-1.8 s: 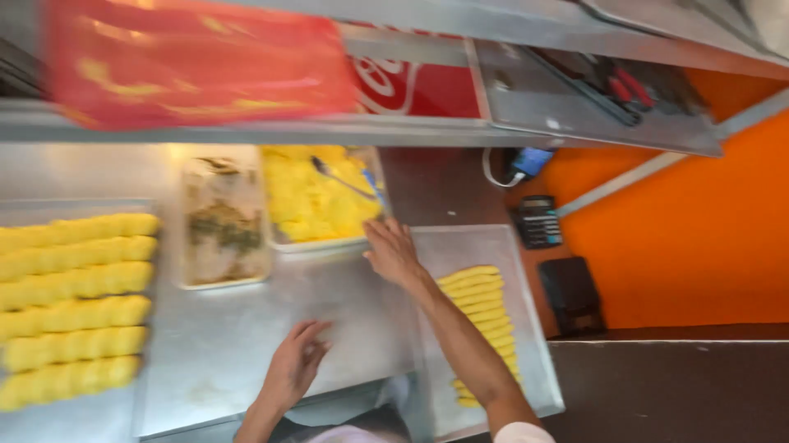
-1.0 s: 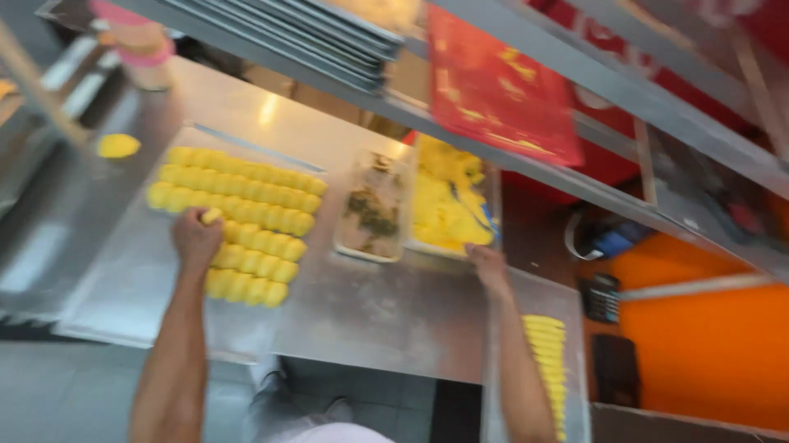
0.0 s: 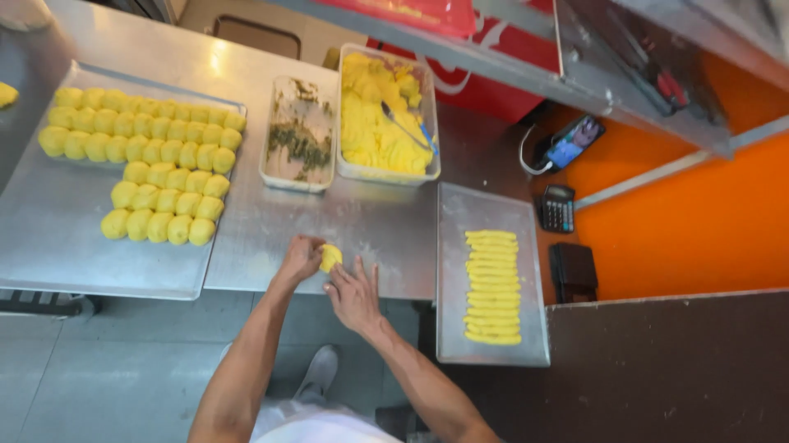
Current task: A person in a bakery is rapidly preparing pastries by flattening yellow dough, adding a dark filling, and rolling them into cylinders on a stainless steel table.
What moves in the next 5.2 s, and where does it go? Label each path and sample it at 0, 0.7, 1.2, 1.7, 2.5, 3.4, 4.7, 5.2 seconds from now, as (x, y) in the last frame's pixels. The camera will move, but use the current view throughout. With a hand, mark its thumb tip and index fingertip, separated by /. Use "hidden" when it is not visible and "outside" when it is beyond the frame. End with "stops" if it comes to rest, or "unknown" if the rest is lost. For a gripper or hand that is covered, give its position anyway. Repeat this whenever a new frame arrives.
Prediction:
yellow dough piece: (329, 257) (337, 255) (311, 255) (314, 255) (292, 251) (323, 261) (315, 251) (315, 251)
left hand: (323, 248)/(325, 242) (325, 257)/(330, 247) (282, 238)/(280, 238) (279, 256)/(274, 238) (270, 225)/(274, 212) (321, 251)/(325, 235) (270, 182)/(259, 169) (276, 182)/(271, 168)
right hand: (327, 285)/(331, 265) (322, 281)/(335, 255) (276, 275)/(291, 255) (335, 280)/(352, 259) (228, 273)/(236, 253) (350, 291)/(361, 264) (296, 160)/(288, 142) (281, 176)/(280, 179)

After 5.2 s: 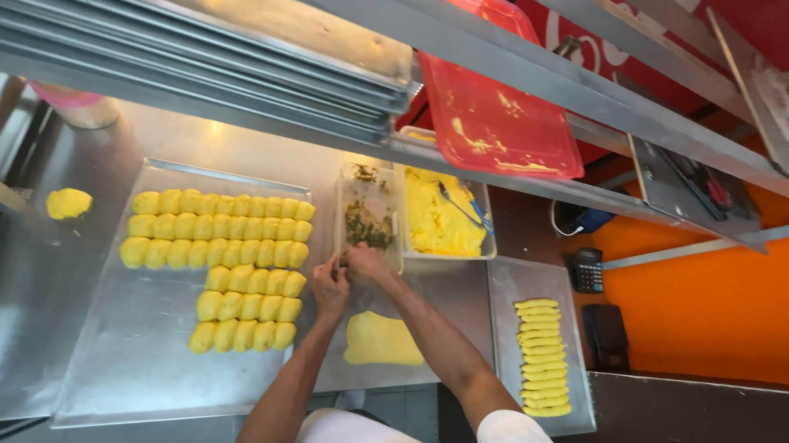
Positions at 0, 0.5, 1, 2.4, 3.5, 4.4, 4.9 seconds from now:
yellow dough piece: (382, 340) (382, 340) (389, 343) (375, 342) (387, 343) (393, 343) (399, 356)
portion of dark filling: hidden (385, 273) hidden (375, 329) (387, 332) (393, 338) (393, 338)
left hand: (341, 272)/(334, 257) (320, 337)/(310, 317) (275, 401)/(271, 380) (249, 333)/(255, 317) (274, 338)/(283, 324) (385, 358)/(366, 335) (378, 361)/(359, 338)
right hand: (347, 267)/(344, 268) (399, 292)/(384, 281) (371, 350)/(364, 327) (388, 352)/(405, 336) (350, 351)/(375, 331) (446, 397)/(440, 380) (395, 304)/(400, 274)

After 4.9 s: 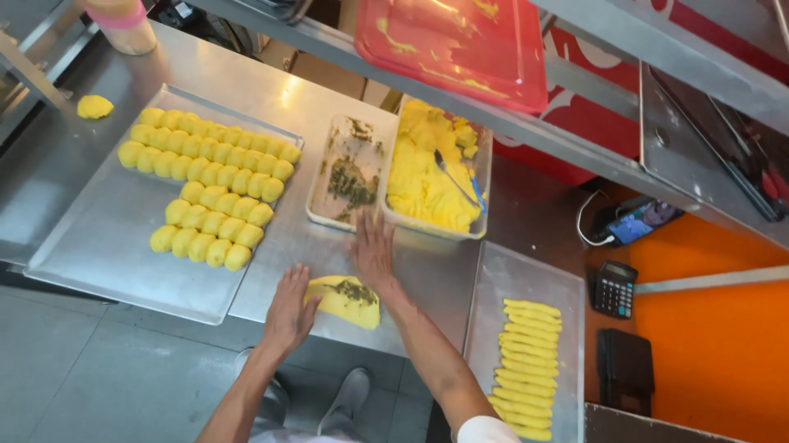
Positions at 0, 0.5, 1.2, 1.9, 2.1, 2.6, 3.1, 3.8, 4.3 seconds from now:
yellow dough piece: (344, 300) (346, 306) (361, 306) (367, 319) (354, 331) (513, 309) (530, 296) stops
portion of dark filling: (351, 292) (351, 292) (371, 293) hidden hidden hidden hidden hidden hidden
left hand: (319, 297)/(306, 270) (344, 321)/(326, 287) (349, 332)/(334, 296) (342, 373)/(342, 329) (343, 353)/(339, 320) (489, 312)/(497, 303) (495, 291)/(498, 284) (205, 266)/(206, 255) (167, 231)/(156, 232)
right hand: (350, 246)/(362, 217) (423, 322)/(421, 303) (384, 313)/(375, 300) (380, 342)/(367, 316) (388, 333)/(372, 311) (520, 316)/(519, 300) (548, 301)/(542, 288) (429, 240)/(431, 225) (434, 227)/(433, 227)

